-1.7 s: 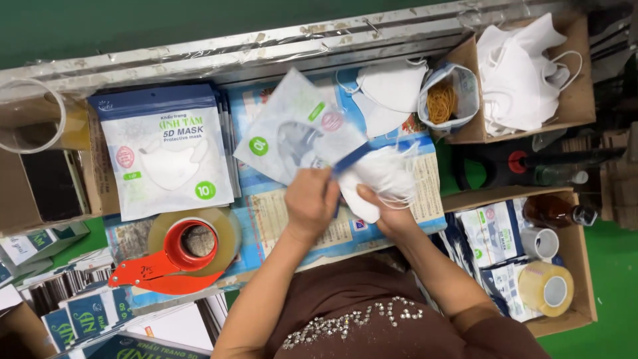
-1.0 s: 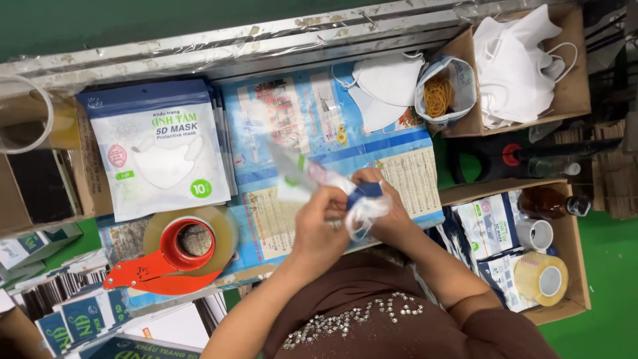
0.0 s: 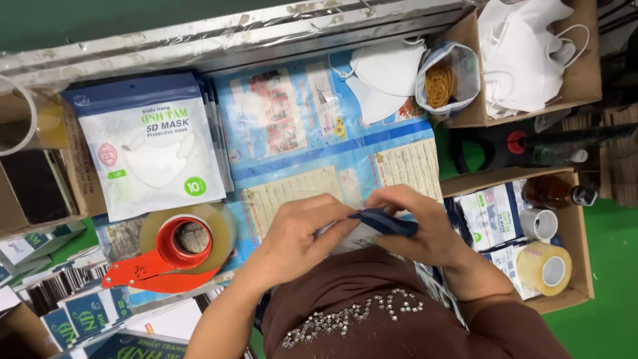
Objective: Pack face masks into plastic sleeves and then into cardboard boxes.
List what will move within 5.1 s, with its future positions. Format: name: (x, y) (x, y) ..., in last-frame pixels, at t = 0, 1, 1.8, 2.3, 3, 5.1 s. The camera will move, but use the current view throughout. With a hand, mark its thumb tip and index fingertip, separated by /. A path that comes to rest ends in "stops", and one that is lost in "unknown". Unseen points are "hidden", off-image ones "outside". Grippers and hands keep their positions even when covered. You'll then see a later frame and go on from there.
white and blue plastic mask sleeve: (361, 225) (259, 200) hidden hidden hidden hidden
stack of filled mask sleeves: (148, 148) (148, 148) (159, 142) (286, 223) outside hidden
left hand: (351, 226)/(355, 211) (231, 182)/(198, 173) (131, 151)/(113, 148) (290, 251)/(224, 185) outside unknown
right hand: (376, 230)/(376, 205) (316, 168)/(310, 174) (159, 169)/(187, 119) (327, 226)/(321, 182) (306, 264)/(265, 237) (486, 311)/(503, 283)

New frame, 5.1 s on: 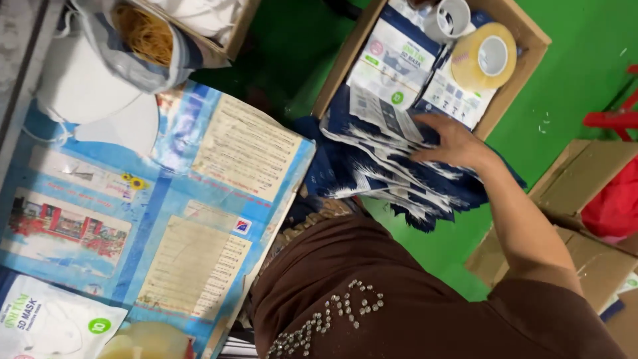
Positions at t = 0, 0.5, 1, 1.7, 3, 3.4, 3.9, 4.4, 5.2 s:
bunch of empty plastic mask sleeves: (384, 118) (406, 109) (133, 306) (24, 338) outside stops
bunch of white face masks: hidden hidden hidden hidden outside (127, 236) (126, 241) (191, 267) (243, 262)
right hand: (416, 162)/(416, 122) (433, 117)/(437, 105) (265, 181)/(249, 116) (138, 18)/outside (23, 163)/outside (134, 149)/(96, 116) (101, 108)/(72, 107) (238, 252)/(177, 235) (239, 252)/(202, 233)

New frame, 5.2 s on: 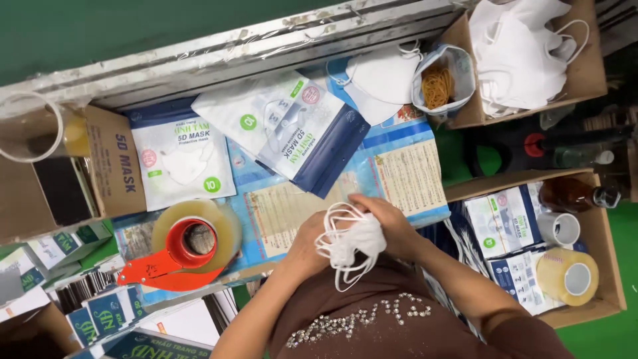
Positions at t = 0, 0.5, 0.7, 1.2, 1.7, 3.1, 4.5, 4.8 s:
bunch of white face masks: (354, 239) (397, 154) (396, 158) (390, 166) (391, 167) (386, 158) (384, 174) (382, 214)
white and blue plastic mask sleeve: hidden hidden hidden (297, 126) (298, 124) (307, 133) (297, 135) (316, 163)
left hand: (353, 238)/(355, 221) (299, 150)/(297, 142) (289, 132)/(284, 127) (321, 149)/(321, 148) (330, 153)/(329, 149) (339, 181)/(338, 165) (339, 174)/(335, 168) (356, 195)/(344, 183)
right hand: (357, 231)/(352, 197) (375, 169)/(366, 159) (373, 174)/(366, 161) (366, 183)/(360, 169) (365, 184)/(360, 170) (346, 180)/(350, 165) (355, 187)/(358, 166) (369, 198)/(371, 180)

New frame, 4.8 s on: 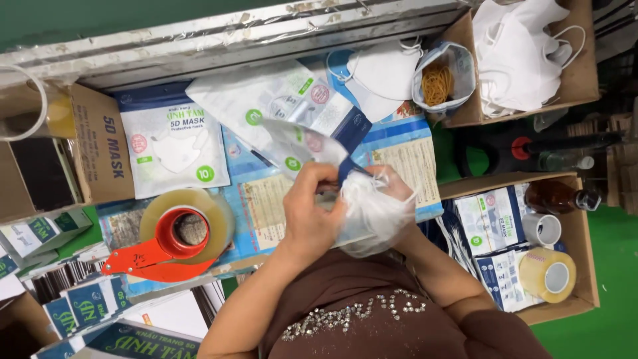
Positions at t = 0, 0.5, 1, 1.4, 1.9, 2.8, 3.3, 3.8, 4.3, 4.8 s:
white and blue plastic mask sleeve: (309, 155) (350, 205) (359, 203) (334, 181) (182, 128) (175, 141) stops
bunch of white face masks: hidden hidden hidden hidden outside (321, 181) (318, 207) (324, 232) (368, 255) (376, 162)
left hand: (349, 188)/(338, 175) (386, 234)/(377, 181) (362, 194)/(349, 188) (307, 186)/(307, 162) (173, 137)/(130, 106) (328, 195)/(317, 164) (324, 231)/(318, 202) (326, 233)/(327, 210) (346, 251)/(362, 235) (290, 159)/(291, 148)
right hand: (362, 191)/(364, 173) (366, 205)/(366, 200) (361, 202)/(363, 195) (388, 181)/(384, 177) outside (352, 200)/(343, 147) (351, 225)/(342, 182) (350, 238)/(339, 199) (352, 239)/(331, 207) (352, 178)/(343, 168)

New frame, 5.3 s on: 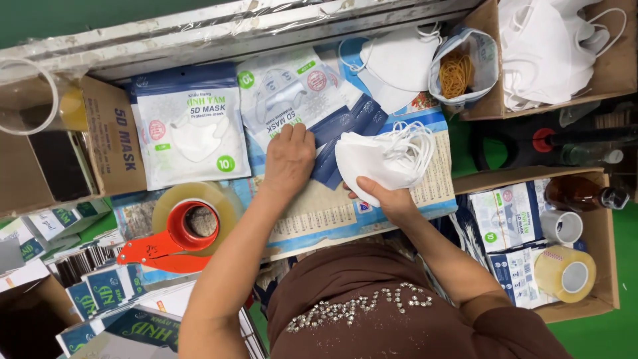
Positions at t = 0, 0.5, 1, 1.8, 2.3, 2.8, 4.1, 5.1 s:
bunch of white face masks: (381, 162) (370, 155) (419, 188) hidden hidden hidden hidden hidden
white and blue plastic mask sleeve: (294, 102) (302, 115) (327, 159) (375, 208) (382, 214) (395, 198) (185, 140) (185, 140)
left hand: (308, 149)/(306, 146) (323, 161)/(320, 158) (366, 198)/(355, 185) (383, 216)/(377, 176) (377, 208)/(370, 207) (364, 206)/(352, 181) (305, 162)/(274, 137) (302, 162)/(256, 132)
right hand: (361, 181)/(353, 169) (351, 172)/(347, 159) (382, 199)/(366, 186) (388, 217)/(383, 213) (383, 216)/(384, 209) (438, 192)/(435, 192) outside outside

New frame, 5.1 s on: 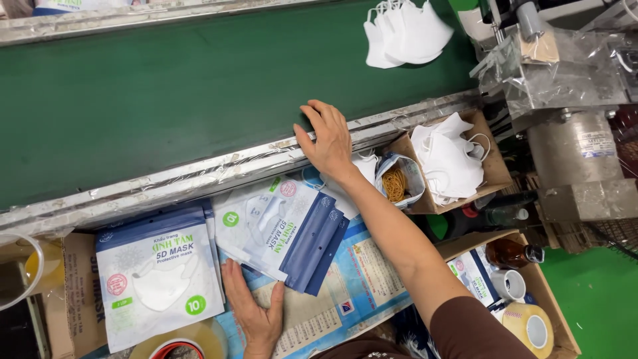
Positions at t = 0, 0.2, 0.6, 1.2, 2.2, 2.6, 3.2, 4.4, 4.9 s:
bunch of white face masks: (407, 35) (407, 35) (407, 35) (340, 42) (311, 333) (328, 341) (332, 347) (363, 256) (360, 258)
white and blue plastic mask sleeve: hidden hidden hidden hidden (273, 241) (273, 241) (273, 241) (272, 231) (259, 228)
left hand: (279, 284)/(233, 264) (284, 284)/(239, 264) (304, 287)/(274, 256) (302, 290)/(272, 259) (311, 357)/(278, 296) (324, 353)/(295, 301) (327, 348)/(319, 326) (299, 257)/(295, 246) (296, 244)/(291, 228)
right hand: (297, 128)/(304, 107) (297, 128)/(303, 107) (274, 132)/(271, 95) (326, 67)/(329, 48) (345, 321)/(333, 291) (340, 340)/(333, 297) (344, 341)/(331, 306) (349, 266)/(339, 253) (339, 271)/(331, 262)

